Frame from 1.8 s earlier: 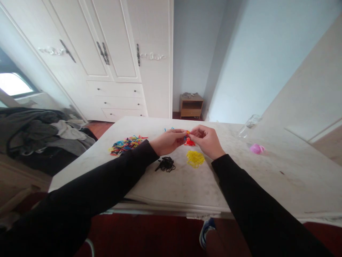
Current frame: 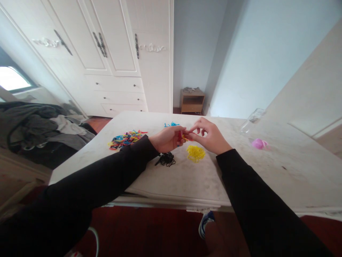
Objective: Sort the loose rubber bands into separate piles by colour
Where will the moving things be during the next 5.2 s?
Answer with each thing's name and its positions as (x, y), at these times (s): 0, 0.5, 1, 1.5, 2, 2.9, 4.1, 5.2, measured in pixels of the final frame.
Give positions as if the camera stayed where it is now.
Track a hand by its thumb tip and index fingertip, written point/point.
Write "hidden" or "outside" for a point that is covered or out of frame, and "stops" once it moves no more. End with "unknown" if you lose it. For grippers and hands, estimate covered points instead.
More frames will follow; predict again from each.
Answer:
yellow rubber band: (184, 137) (185, 137) (191, 130) (191, 129) (195, 124) (193, 145) hidden hidden
left hand: (186, 130)/(188, 133) (188, 134)/(189, 135) (189, 130)/(188, 133) (189, 129)/(188, 134) (190, 130)/(187, 133) (183, 122)/(187, 128) (188, 132)/(188, 137) (167, 132)/(165, 135)
right hand: (189, 135)/(190, 135) (185, 138)/(189, 140) (193, 129)/(195, 131) (194, 126)/(196, 130) (203, 121)/(204, 124) (195, 139)/(196, 144) (191, 130)/(193, 133) (194, 126)/(195, 128)

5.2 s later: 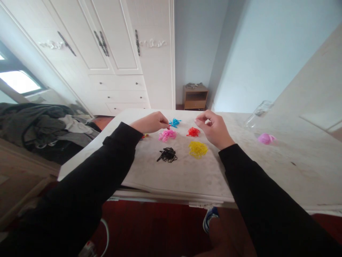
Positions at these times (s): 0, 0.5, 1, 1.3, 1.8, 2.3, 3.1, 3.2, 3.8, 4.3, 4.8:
left hand: (168, 128)/(166, 131) (169, 127)/(168, 130) (186, 134)/(186, 138) (184, 118)/(187, 130) (180, 111)/(187, 124) (186, 124)/(186, 131) (171, 124)/(175, 128) (170, 126)/(175, 129) (183, 112)/(187, 132) (187, 116)/(181, 137) (182, 110)/(187, 125)
right hand: (196, 121)/(197, 124) (195, 122)/(197, 125) (186, 131)/(186, 132) (198, 124)/(197, 126) (191, 127)/(191, 127) (183, 132)/(183, 133) (189, 124)/(190, 125) (189, 125)/(190, 127) (183, 131)/(185, 133) (180, 134)/(184, 137) (198, 138)/(200, 140)

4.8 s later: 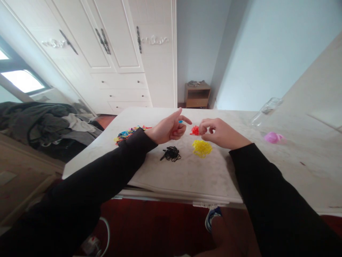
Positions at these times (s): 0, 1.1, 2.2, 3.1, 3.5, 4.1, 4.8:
black rubber band: hidden (183, 135) (187, 139) (183, 133) (191, 124) (191, 125) (193, 127)
blue rubber band: hidden hidden (176, 131) (179, 133) (188, 121) (175, 116) hidden
left hand: (186, 107)/(191, 123) (189, 135)/(196, 126) (181, 125)/(186, 118) (187, 126)/(190, 122) (184, 120)/(187, 121) (174, 113)/(173, 115) (166, 122)/(167, 123)
right hand: (202, 137)/(204, 138) (183, 138)/(187, 137) (186, 136)/(188, 138) (184, 134)/(185, 137) (193, 124)/(194, 127) (193, 124)/(195, 124) (195, 126)/(196, 127)

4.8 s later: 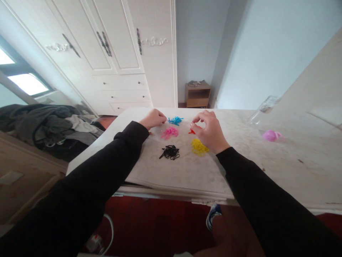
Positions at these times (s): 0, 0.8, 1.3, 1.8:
left hand: (165, 122)/(166, 123) (177, 117)/(185, 117) (187, 128)/(193, 122) (184, 123)/(185, 120)
right hand: (193, 125)/(194, 126) (190, 126)/(190, 127) (186, 128)/(185, 128) (191, 123)/(192, 126)

